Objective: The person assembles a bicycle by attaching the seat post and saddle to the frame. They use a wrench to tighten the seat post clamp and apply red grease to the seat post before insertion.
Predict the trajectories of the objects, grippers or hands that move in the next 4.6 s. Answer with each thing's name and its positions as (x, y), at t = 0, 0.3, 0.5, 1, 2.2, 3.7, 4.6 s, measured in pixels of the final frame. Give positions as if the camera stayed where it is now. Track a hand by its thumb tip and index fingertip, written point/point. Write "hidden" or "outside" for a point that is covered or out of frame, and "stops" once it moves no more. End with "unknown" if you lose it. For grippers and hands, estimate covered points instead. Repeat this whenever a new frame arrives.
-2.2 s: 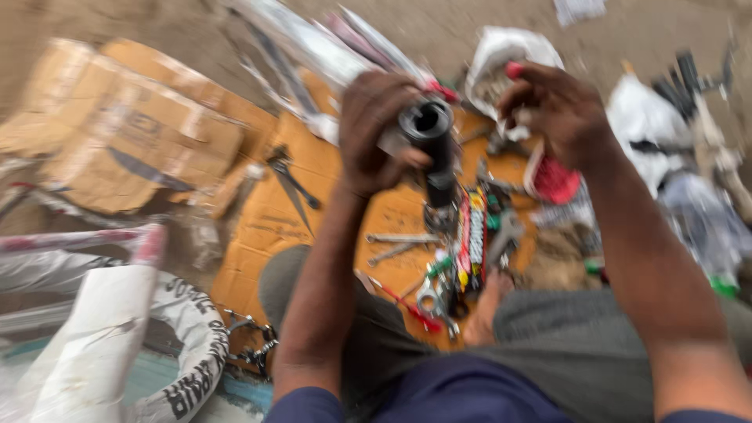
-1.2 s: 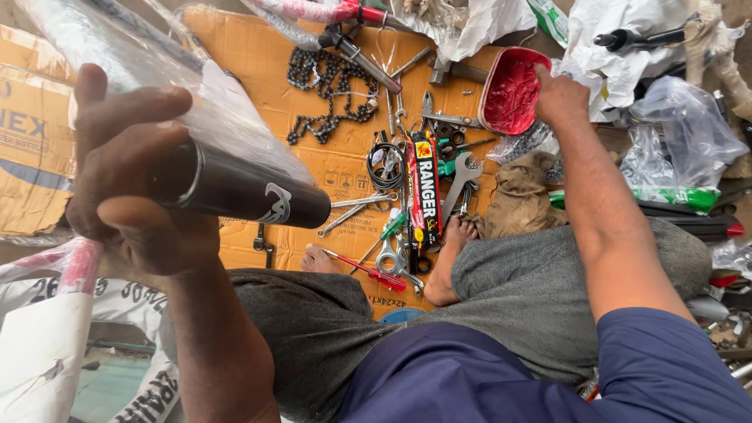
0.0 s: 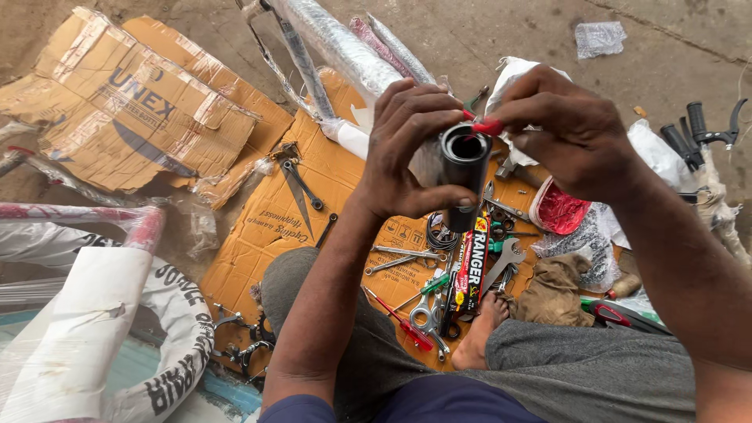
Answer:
plastic-wrapped grey bicycle frame: (353, 59) (333, 56) (337, 55) (329, 52) (313, 62) (22, 252) (61, 210)
left hand: (477, 200)/(461, 115) (476, 207)/(460, 118) (479, 209)/(462, 119) (475, 206)/(462, 122) (483, 178)/(463, 122) outside outside
right hand: (516, 137)/(492, 122) (518, 119)/(494, 133) (536, 123)/(518, 139) (534, 194)/(497, 143) (455, 246)/(432, 166) (193, 363)/(161, 269) (182, 392)/(165, 315)

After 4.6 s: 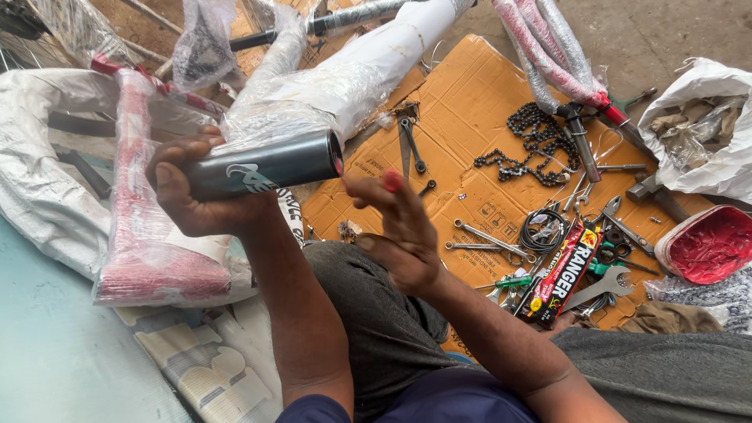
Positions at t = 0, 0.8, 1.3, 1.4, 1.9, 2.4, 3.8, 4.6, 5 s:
plastic-wrapped grey bicycle frame: (335, 85) (333, 87) (331, 91) (328, 91) (326, 95) stops
left hand: (160, 176)/(184, 155) (169, 179)/(189, 158) (174, 181)/(183, 165) (167, 172)/(185, 153) (210, 171)/(186, 165) (198, 166)/(180, 166) (188, 166)/(201, 148) (189, 175)/(207, 158) (187, 171)/(214, 153)
right hand: (362, 240)/(391, 166) (356, 206)/(352, 156) (350, 233)/(339, 154) (346, 251)/(342, 158) (333, 258)/(341, 157) (319, 237)/(345, 146) (397, 235)/(371, 169) (351, 233)/(362, 156) (340, 243)/(365, 156)

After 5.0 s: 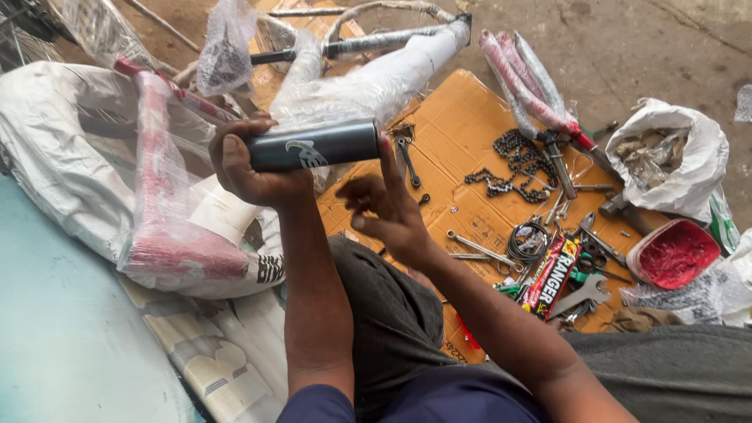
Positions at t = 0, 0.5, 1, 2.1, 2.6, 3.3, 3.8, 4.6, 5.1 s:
plastic-wrapped grey bicycle frame: (353, 85) (353, 85) (356, 80) (355, 82) (360, 83) (394, 99) (571, 113) (630, 72) (630, 71)
brown rag: (644, 321) (644, 321) (644, 321) (644, 321) (644, 321) hidden hidden (658, 397) (649, 359)
left hand: (224, 144)/(248, 130) (236, 143)/(242, 127) (221, 142)/(249, 128) (226, 143)/(251, 129) (230, 140)/(254, 124) (349, 116)/(364, 112) (592, 80)/(573, 90) (722, 106)/(687, 113) unknown
right hand: (357, 222)/(385, 142) (418, 170)/(384, 136) (415, 170)/(387, 143) (403, 142)/(376, 150) (396, 191)/(416, 145) (441, 84)/(449, 37) (593, 142)/(603, 106) (619, 349)/(626, 358) (620, 323)/(624, 318)

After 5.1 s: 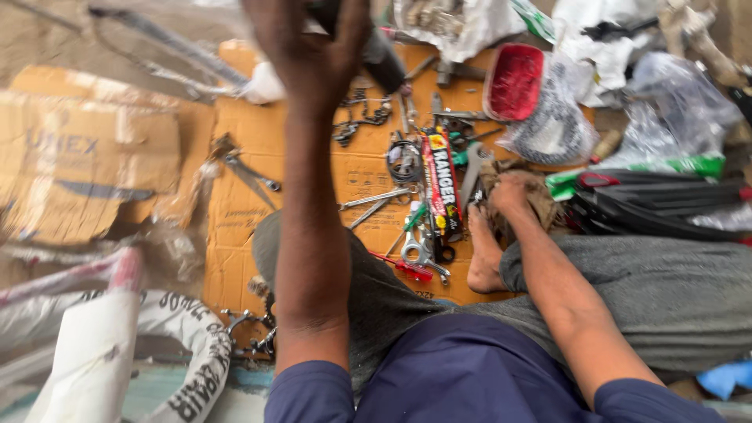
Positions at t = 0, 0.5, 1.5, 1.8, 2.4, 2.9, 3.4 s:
plastic-wrapped grey bicycle frame: (227, 35) (229, 33) outside outside (120, 20) (139, 76) (117, 46)
grey wrapped bicycle fork: (149, 237) (149, 237) (149, 237) (149, 237) (257, 191) (352, 150) outside
brown rag: (526, 200) (503, 187) hidden hidden (481, 192) stops
right hand: (495, 180)/(496, 173) (445, 164)/(449, 158) (371, 103)/(374, 94) (371, 107)/(372, 99) (397, 113)/(395, 110) (423, 114)/(417, 93) outside

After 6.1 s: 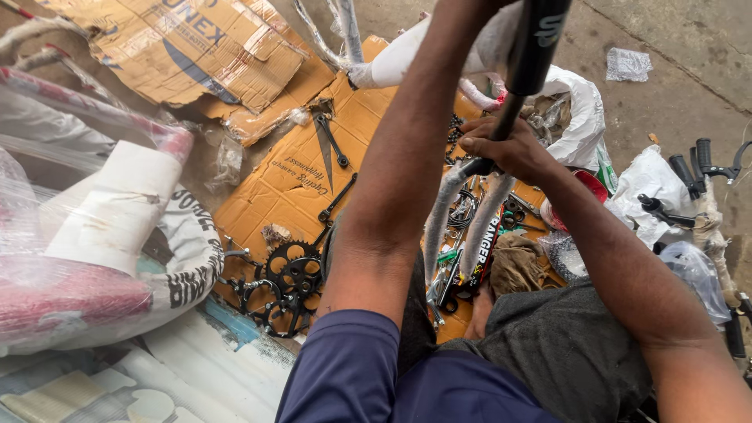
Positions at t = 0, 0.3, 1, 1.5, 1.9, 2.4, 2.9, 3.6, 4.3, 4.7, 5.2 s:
plastic-wrapped grey bicycle frame: hidden (486, 71) (416, 13) (369, 0) outside outside (366, 17) (401, 90) (361, 94) (360, 92) (366, 88)
grey wrapped bicycle fork: (476, 174) (479, 188) (432, 200) (433, 200) (437, 196) (438, 200) (436, 202) (402, 223) (411, 263) stops
right hand: (467, 142)/(463, 135) (464, 168)/(464, 162) (436, 200)/(441, 197) (445, 210)/(431, 192) (446, 204)/(436, 191) (448, 211)/(439, 200) (444, 209)/(438, 192) (416, 224)/(412, 211) (489, 86)/(419, 49) (424, 83)/(383, 44) (478, 59)/(449, 18)

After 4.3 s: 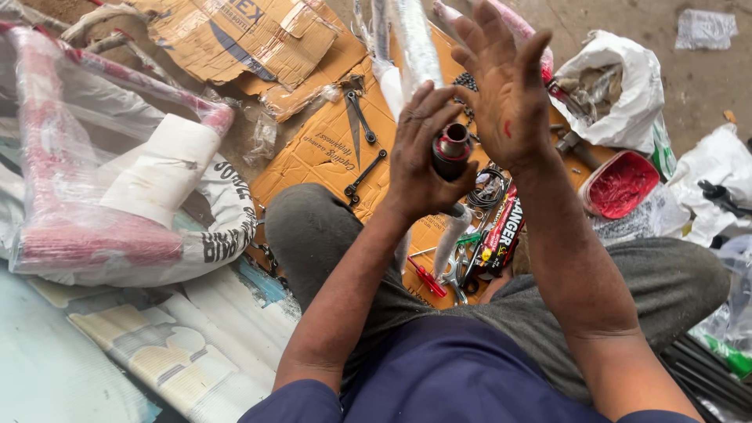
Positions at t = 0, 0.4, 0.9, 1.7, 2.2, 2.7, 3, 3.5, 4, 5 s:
plastic-wrapped grey bicycle frame: (414, 53) (413, 51) (419, 47) (425, 46) (426, 57) (477, 44) (486, 40) (490, 39) (495, 40) (501, 51)
grey wrapped bicycle fork: (447, 229) (446, 229) (450, 229) (453, 225) (465, 202) (514, 159) (522, 149) (529, 146) (530, 155) (532, 167)
red and black Ranger box: (503, 231) (503, 231) (503, 231) (503, 231) (503, 231) (519, 207) (510, 212) (510, 212) (503, 195) (572, 144)
large flat silver wrench: hidden hidden hidden hidden hidden hidden hidden (558, 225) (560, 224) (533, 208)
left hand: (478, 158)/(459, 105) (476, 160)/(458, 104) (480, 162)/(464, 108) (478, 162)/(468, 108) (475, 149)/(458, 95) (496, 135)/(485, 83) (506, 133)/(493, 83) (513, 138)/(497, 86) (510, 139)/(502, 84) (512, 139)/(505, 84)
right hand: (552, 47)/(479, 5) (481, 40)/outside (543, 14)/outside (474, 65)/(446, 18) (575, 97)/(569, 103) (523, 199)/(534, 191) (534, 231)/(553, 208) (518, 238)/(520, 230) (519, 234)/(527, 224) (546, 211)/(546, 208)

